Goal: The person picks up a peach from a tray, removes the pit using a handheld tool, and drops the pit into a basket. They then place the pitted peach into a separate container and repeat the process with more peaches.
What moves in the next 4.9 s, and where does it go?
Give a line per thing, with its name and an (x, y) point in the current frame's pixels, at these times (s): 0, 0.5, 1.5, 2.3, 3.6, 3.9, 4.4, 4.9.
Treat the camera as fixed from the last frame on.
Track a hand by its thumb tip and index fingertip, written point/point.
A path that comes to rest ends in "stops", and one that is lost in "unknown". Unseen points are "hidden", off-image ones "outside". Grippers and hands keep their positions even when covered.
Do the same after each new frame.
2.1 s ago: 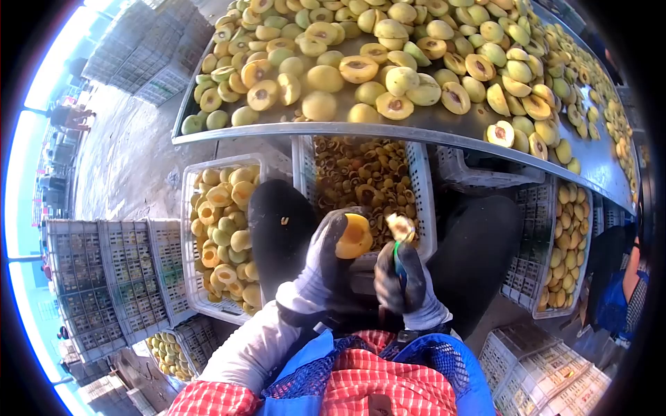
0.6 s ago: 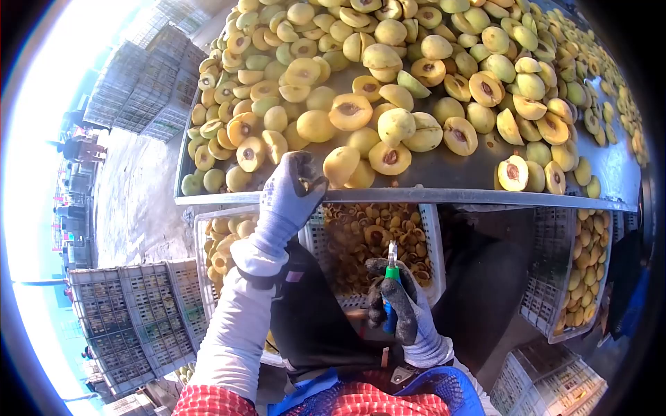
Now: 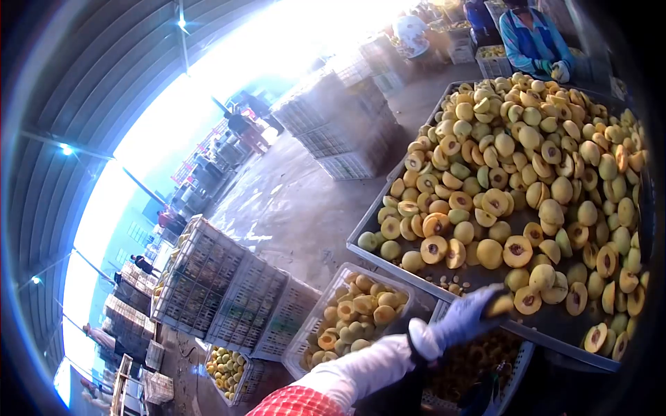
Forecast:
pitting tool with green and blue handle: (496, 383) (501, 376) outside outside (469, 408) (474, 406) (496, 391) (501, 375)
yellow peach half: (499, 305) (478, 373) (460, 397) (460, 397) hidden hidden hidden hidden
yellow peach half: (503, 302) (503, 302) (503, 302) (503, 302) (503, 302) (508, 294) (485, 378) (489, 369)
left hand: (502, 320)/(504, 289) (483, 368)/(487, 359) (474, 395)/(471, 392) (467, 404)/(471, 390) (486, 314)/(481, 293) (508, 312)/(506, 280) (482, 382)/(497, 357) (490, 359)/(495, 361)
right hand: (476, 391)/(486, 375) (484, 386)/(494, 378) outside/(461, 411) outside (478, 405)/(456, 409) (482, 399)/(464, 398) (487, 395)/(482, 393) (485, 383)/(505, 366)

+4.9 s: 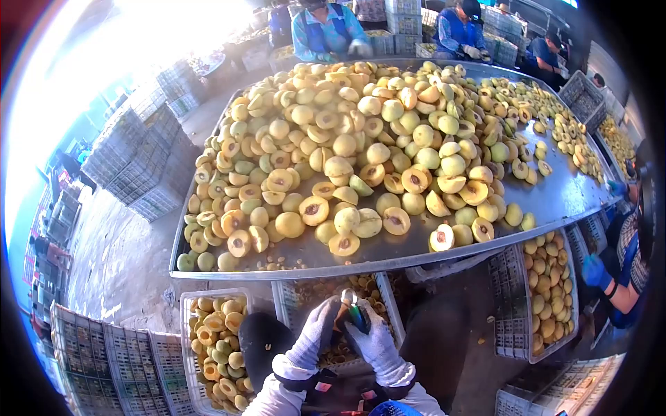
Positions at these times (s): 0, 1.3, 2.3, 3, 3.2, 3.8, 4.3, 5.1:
pitting tool with green and blue handle: (354, 310) (349, 358) (345, 338) (366, 322) (359, 334) (347, 350) (347, 366) (347, 338)
yellow peach half: (341, 312) (333, 343) hidden hidden hidden hidden hidden hidden
yellow peach half: (344, 244) (344, 244) (344, 243) (349, 313) (348, 322) (337, 335) (330, 351) hidden
left hand: (333, 303)/(343, 303) (330, 338)/(337, 329) (340, 253)/(318, 245) (349, 293)/(355, 292) (346, 304)/(353, 302) (333, 328)/(341, 322) (310, 339)/(329, 346) (278, 205)/(268, 187)
right hand: (344, 323)/(351, 301) (343, 365)/(346, 357) (349, 334)/(338, 355) (360, 328)/(366, 321) (354, 338)/(362, 330) (343, 363)/(346, 346) (354, 354)/(346, 380) (348, 336)/(338, 347)

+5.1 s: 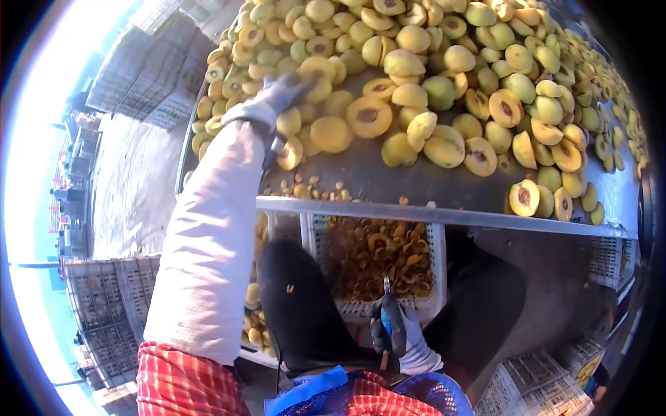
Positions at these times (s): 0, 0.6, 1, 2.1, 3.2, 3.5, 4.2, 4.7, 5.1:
pitting tool with green and blue handle: (387, 302) (405, 299) (401, 327) (360, 348) (388, 281) (387, 309) (390, 347) (396, 337) (395, 343)
yellow peach half: hidden (342, 180) (379, 309) (255, 315) hidden hidden hidden hidden hidden
yellow peach half: (290, 153) (290, 153) (290, 153) (290, 153) (357, 211) (383, 290) (382, 359) (391, 365) (393, 371)
left hand: (314, 106)/(301, 81) (358, 173)/(356, 159) (375, 307)/(374, 279) (243, 312)/(247, 300) (361, 211)/(347, 193) (379, 275)/(379, 253) (379, 326)/(383, 302) (393, 336)/(393, 311) (394, 340)/(395, 315)
right hand: (389, 300)/(373, 311) (405, 308)/(389, 303) (391, 335)/(397, 325) (372, 336)/(364, 365) (378, 293)/(369, 293) (377, 319)/(383, 306) (380, 354)/(387, 343) (385, 354)/(390, 342) (385, 359)/(388, 346)

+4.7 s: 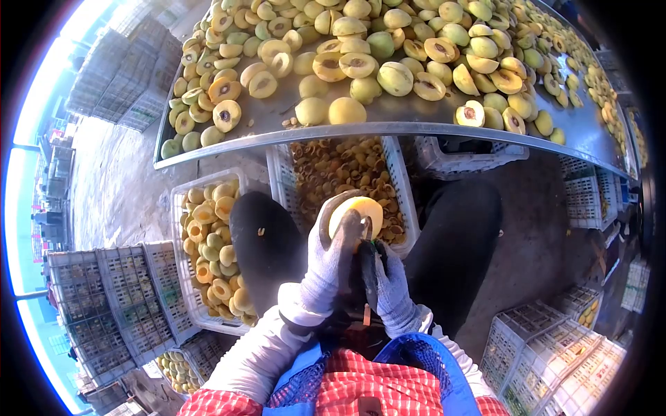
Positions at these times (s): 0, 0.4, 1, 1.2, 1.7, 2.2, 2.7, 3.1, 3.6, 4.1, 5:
pitting tool with green and blue handle: (367, 239) (367, 245) (360, 250) (345, 241) (354, 204) (368, 203) (356, 196) (356, 220) (360, 235) (348, 257) (357, 246)
yellow peach half: (356, 218) (357, 222) (259, 223) hidden hidden hidden hidden hidden hidden hidden hidden
yellow peach half: (227, 115) (227, 115) (227, 115) (227, 115) (271, 114) (296, 131) (336, 160) (336, 195) (351, 206) (342, 228) hidden
left hand: (358, 214)/(356, 198) (359, 215)/(358, 200) (254, 221)/(249, 211) (209, 197)/(199, 193) (259, 117)/(245, 112) (308, 85)/(290, 64) (329, 139)/(328, 128) (331, 183)/(328, 162) (350, 193)/(355, 184) (337, 213)/(352, 217) (214, 243)/(200, 234)
right hand: (360, 264)/(361, 244) (361, 271)/(360, 245) (371, 237)/(359, 270) (352, 242)/(332, 254) (352, 205)/(340, 211) (368, 205)/(357, 206) (350, 211)/(355, 200) (347, 238)/(354, 224) (349, 263)/(346, 241) (358, 243)/(357, 281) (367, 234)/(352, 261)

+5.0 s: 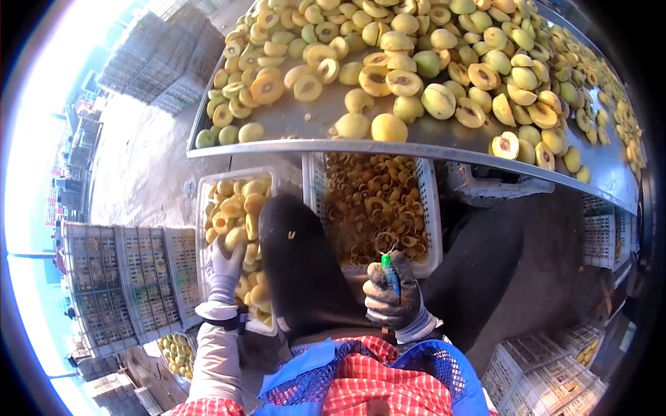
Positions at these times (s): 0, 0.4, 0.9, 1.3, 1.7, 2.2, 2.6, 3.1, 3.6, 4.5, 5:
pitting tool with green and blue handle: (387, 263) (388, 244) (399, 226) (393, 248) (397, 270) (389, 245) (432, 229) (404, 234) (398, 265) (387, 230) (383, 236)
yellow peach half: (352, 127) (356, 124) (386, 201) (384, 222) (372, 244) hidden hidden hidden hidden hidden hidden
yellow peach half: (388, 129) (388, 129) (388, 129) (388, 129) (388, 129) (391, 128) (378, 135) (386, 210) (389, 237) hidden hidden
left hand: (243, 240)/(229, 229) (366, 134)/(346, 113) (384, 196)/(392, 173) (395, 206)/(397, 196) (351, 224)/(375, 225) (396, 141)/(372, 114) (401, 139)/(389, 107) (392, 204)/(391, 189) (380, 219)/(396, 224) (405, 45)/(384, 16) (363, 99)/(348, 67)
right hand: (397, 253)/(381, 277) (398, 240)/(377, 255) (388, 236)/(396, 222) (386, 260)/(383, 250) (410, 256)/(396, 297) (398, 236)/(379, 266) (435, 223)/(410, 244) (392, 244)/(407, 228) (408, 252)/(395, 290) (390, 223)/(374, 243) (388, 234)/(373, 247)

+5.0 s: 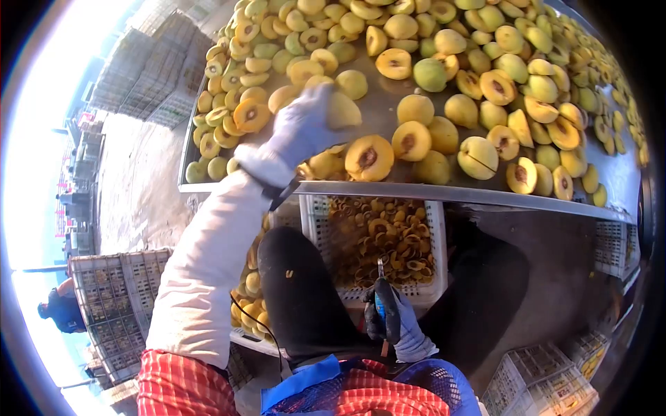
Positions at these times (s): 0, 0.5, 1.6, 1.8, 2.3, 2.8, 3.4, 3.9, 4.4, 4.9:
pitting tool with green and blue handle: (381, 286) (404, 292) (402, 326) (425, 311) (403, 329) (398, 337) (390, 338) (395, 328) (385, 346) (359, 343)
yellow peach half: (339, 110) (369, 311) (385, 308) (375, 315) (375, 307) (371, 317) (374, 327) (375, 326) (382, 317) (356, 315)
left hand: (354, 133)/(334, 93) (381, 317)/(389, 293) (381, 315)/(376, 281) (372, 313)/(370, 285) (379, 307)/(372, 279) (361, 314)/(370, 282) (373, 326)/(370, 296) (376, 332)/(365, 294) (389, 319)/(388, 291) (334, 301)/(362, 303)
right hand: (386, 284)/(370, 297) (374, 315)/(387, 286) (388, 336)/(394, 321) (407, 321)/(416, 302) (385, 330)/(406, 312) (387, 344)/(400, 330) (382, 351)/(390, 326) (384, 341)/(389, 318) (387, 347)/(374, 343) (378, 336)/(359, 361)

